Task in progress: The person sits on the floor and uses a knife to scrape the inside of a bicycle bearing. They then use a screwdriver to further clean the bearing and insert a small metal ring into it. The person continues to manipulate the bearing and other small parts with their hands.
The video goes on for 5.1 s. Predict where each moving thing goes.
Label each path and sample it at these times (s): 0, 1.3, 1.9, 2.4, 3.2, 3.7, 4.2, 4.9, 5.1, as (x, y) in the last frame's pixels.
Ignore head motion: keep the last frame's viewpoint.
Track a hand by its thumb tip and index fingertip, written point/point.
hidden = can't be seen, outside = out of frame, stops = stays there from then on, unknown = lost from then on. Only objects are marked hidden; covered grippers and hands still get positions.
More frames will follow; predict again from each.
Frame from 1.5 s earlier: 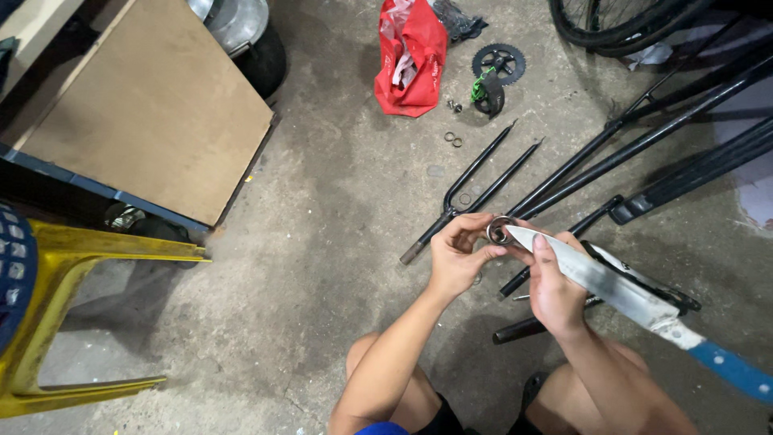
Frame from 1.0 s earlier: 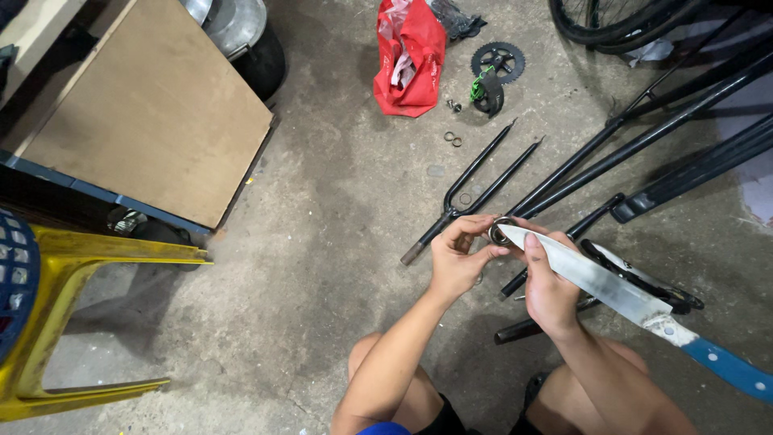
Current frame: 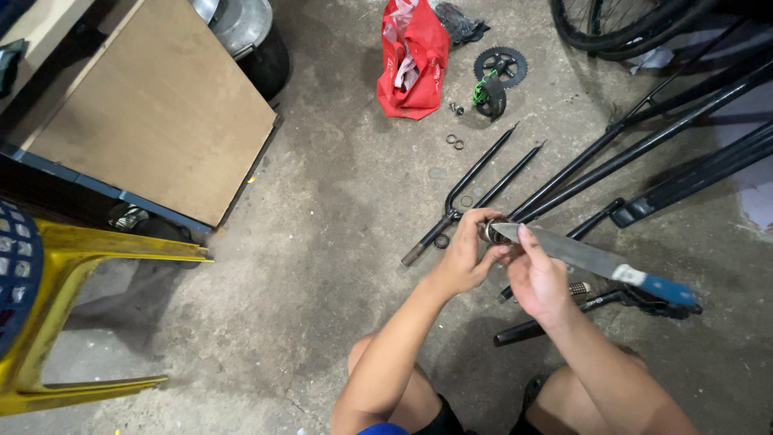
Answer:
large knife with blue handle: (598, 262) (623, 324) (624, 333) (622, 335) (574, 345) (542, 345) (676, 289) stops
metal bicycle bearing ring: (494, 231) (493, 230) (491, 233) (493, 235) (490, 235) (488, 233) (446, 215) (467, 230) (468, 228)
left hand: (510, 247)/(498, 211) (485, 246)/(499, 207) (477, 244)/(498, 215) (484, 250)/(500, 217) (493, 251)/(492, 221) (491, 248)/(491, 223) (450, 212)/(448, 205) (458, 224)/(478, 210) (457, 221)/(477, 209)
right hand: (526, 229)/(511, 226) (527, 242)/(535, 245) (518, 245)/(531, 248) (518, 247)/(532, 252) (506, 252)/(513, 252) (495, 245)/(505, 254) (597, 192)/(600, 198) (591, 200)/(596, 208) (579, 207)/(587, 215)

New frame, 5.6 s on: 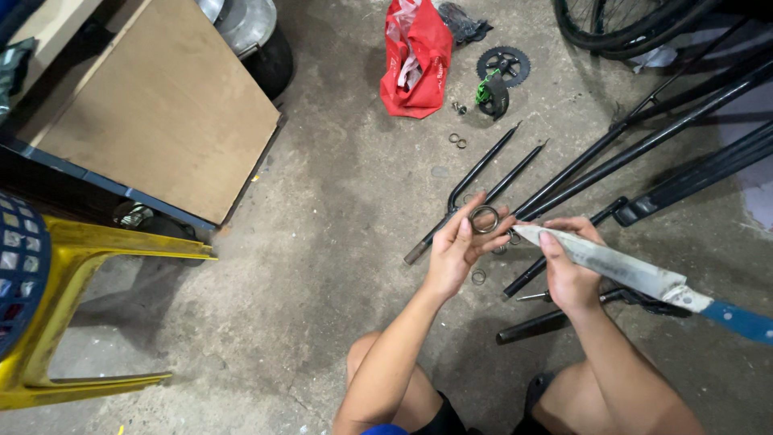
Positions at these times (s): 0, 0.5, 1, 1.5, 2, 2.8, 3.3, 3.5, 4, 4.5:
large knife with blue handle: (652, 282) (662, 293) (660, 275) (482, 232) (464, 296) (485, 308) stops
metal bicycle bearing ring: (484, 220) (492, 232) (491, 228) (480, 219) (486, 218) (499, 216) (499, 220) (499, 221) (503, 222) (518, 245)
left hand: (464, 218)/(483, 194) (473, 241)/(495, 209) (471, 231)/(493, 207) (463, 220)/(479, 200) (472, 221)/(483, 200) (487, 215)/(491, 206) (486, 216)/(492, 213) (485, 216)/(491, 213) (488, 217)/(496, 213) (499, 243)/(501, 234)
right hand: (546, 237)/(553, 226) (550, 251)/(561, 244) (549, 226)/(555, 224) (487, 273)/(494, 266) (471, 319)/(479, 311) (517, 214)/(510, 212) (515, 216)/(505, 216) (515, 216)/(507, 218) (527, 226)/(519, 219) (538, 262)/(532, 246)

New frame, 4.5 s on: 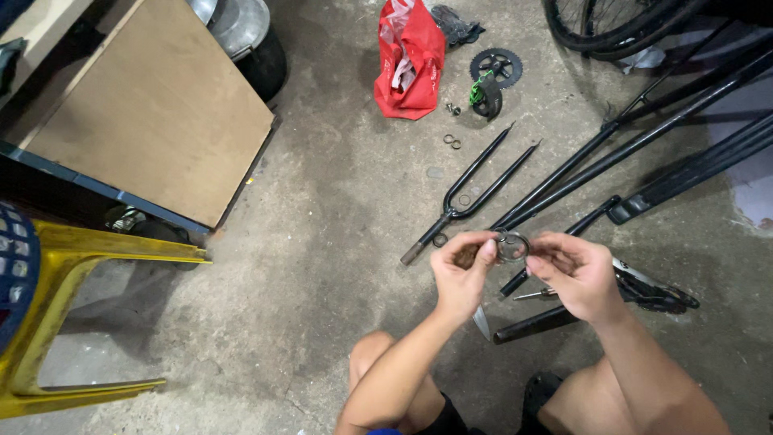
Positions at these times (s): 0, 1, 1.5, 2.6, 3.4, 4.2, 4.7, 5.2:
metal bicycle bearing ring: (512, 247) (512, 250) (513, 225) (501, 225) (507, 232) (468, 213) (489, 235) (486, 243)
screwdriver with stars-and-stripes handle: (546, 292) (546, 292) (546, 292) (530, 300) (593, 261) (585, 250) (616, 269) (570, 274)
left hand: (493, 245)/(495, 236) (492, 246)/(493, 241) (513, 247)/(504, 227) (508, 238)/(501, 231) (500, 246)/(508, 240) (449, 205)/(476, 219) (467, 225)/(505, 225) (465, 210)/(503, 249)
right hand: (532, 264)/(526, 248) (544, 263)/(532, 248) (532, 230)/(528, 227) (532, 301)/(531, 286) (601, 281)/(615, 237) (643, 204)/(692, 166) (696, 239)/(684, 194) (650, 228)/(603, 223)

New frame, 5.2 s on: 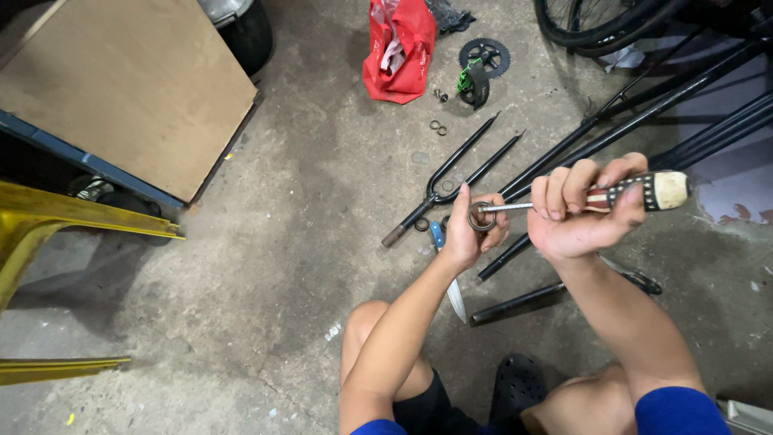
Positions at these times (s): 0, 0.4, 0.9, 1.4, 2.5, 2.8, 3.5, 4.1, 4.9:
screwdriver with stars-and-stripes handle: (592, 199) (591, 196) (594, 188) (593, 182) (581, 181) (602, 175) (602, 218) (604, 236) (624, 225)
left hand: (463, 182)/(498, 223) (460, 182)/(498, 222) (462, 184)/(498, 224) (462, 183)/(497, 221) (450, 195)/(492, 225) (444, 190)/(489, 222) (457, 182)/(498, 219) (466, 182)/(499, 217) (469, 183)/(519, 201)
right hand: (648, 188)/(602, 187) (643, 180)/(599, 184) (655, 164)/(607, 173) (656, 155)/(608, 167) (640, 153)/(597, 166) (672, 147)/(625, 161) (636, 211)/(603, 203) (619, 248)/(596, 229) (654, 222)/(629, 207)

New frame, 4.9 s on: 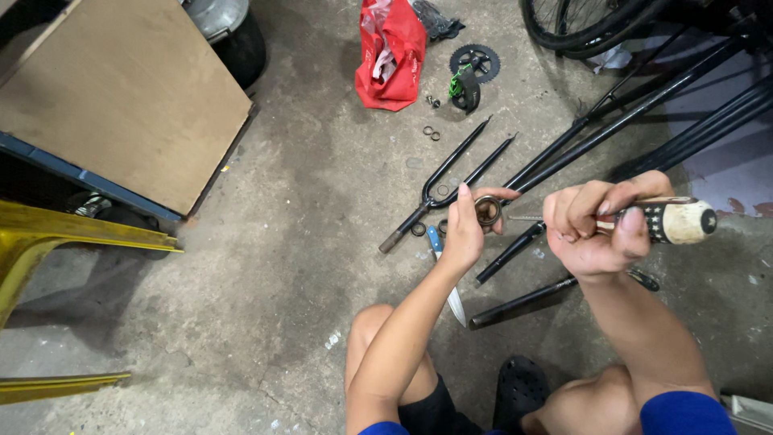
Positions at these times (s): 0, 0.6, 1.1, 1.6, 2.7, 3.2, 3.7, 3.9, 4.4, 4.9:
metal bicycle bearing ring: (487, 210) (492, 215) (491, 216) (491, 216) (478, 191) (484, 194) (503, 217) (503, 220) (529, 232) (545, 239)
screwdriver with stars-and-stripes handle: (608, 221) (596, 222) (595, 232) (595, 230) (544, 196) (510, 199) (502, 219) (500, 223) (527, 234) (543, 240)
left hand: (461, 185)/(511, 201) (469, 188)/(507, 210) (470, 189)/(507, 211) (469, 187)/(506, 216) (467, 189)/(487, 170) (497, 209)/(487, 169) (515, 240)/(491, 188) (517, 240)/(497, 202) (533, 264)/(529, 214) (551, 264)/(533, 211)
right hand: (639, 217)/(615, 204) (611, 225)/(594, 209) (602, 242)/(590, 226) (607, 238)/(590, 220) (530, 210)/(534, 173) (507, 218)/(504, 177) (499, 251)/(492, 189) (512, 253)/(489, 194) (530, 271)/(524, 201) (552, 263)/(537, 221)

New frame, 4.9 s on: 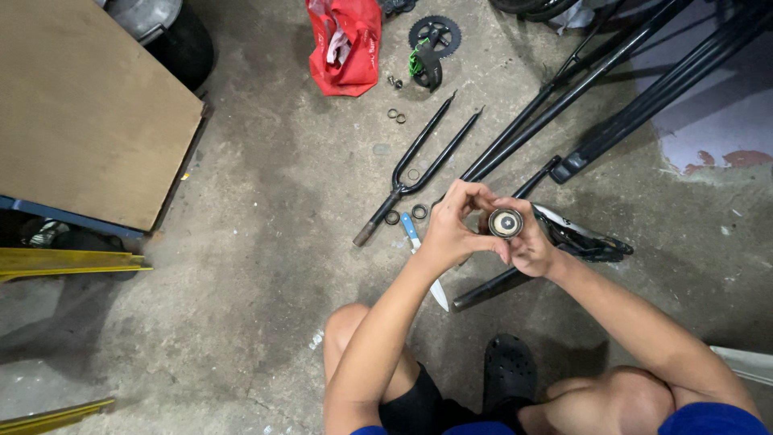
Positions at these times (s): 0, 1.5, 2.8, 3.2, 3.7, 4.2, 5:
metal bicycle bearing ring: (505, 224) (532, 197) (540, 194) (546, 177) (522, 213) (515, 219) (506, 227)
screwdriver with stars-and-stripes handle: (504, 225) (503, 213) (523, 208) (528, 192) (507, 223) (503, 228) (499, 232)
left hand: (512, 249)/(490, 196) (522, 224)/(506, 206) (523, 223)/(509, 222) (529, 211)/(531, 203) (518, 236)/(516, 217) (515, 235)/(512, 213) (505, 234)/(508, 208)
right hand: (514, 248)/(497, 205) (537, 203)/(513, 185) (545, 203)/(525, 185) (540, 186)/(535, 167) (512, 221)/(519, 200) (507, 225)/(511, 206) (495, 229)/(501, 216)

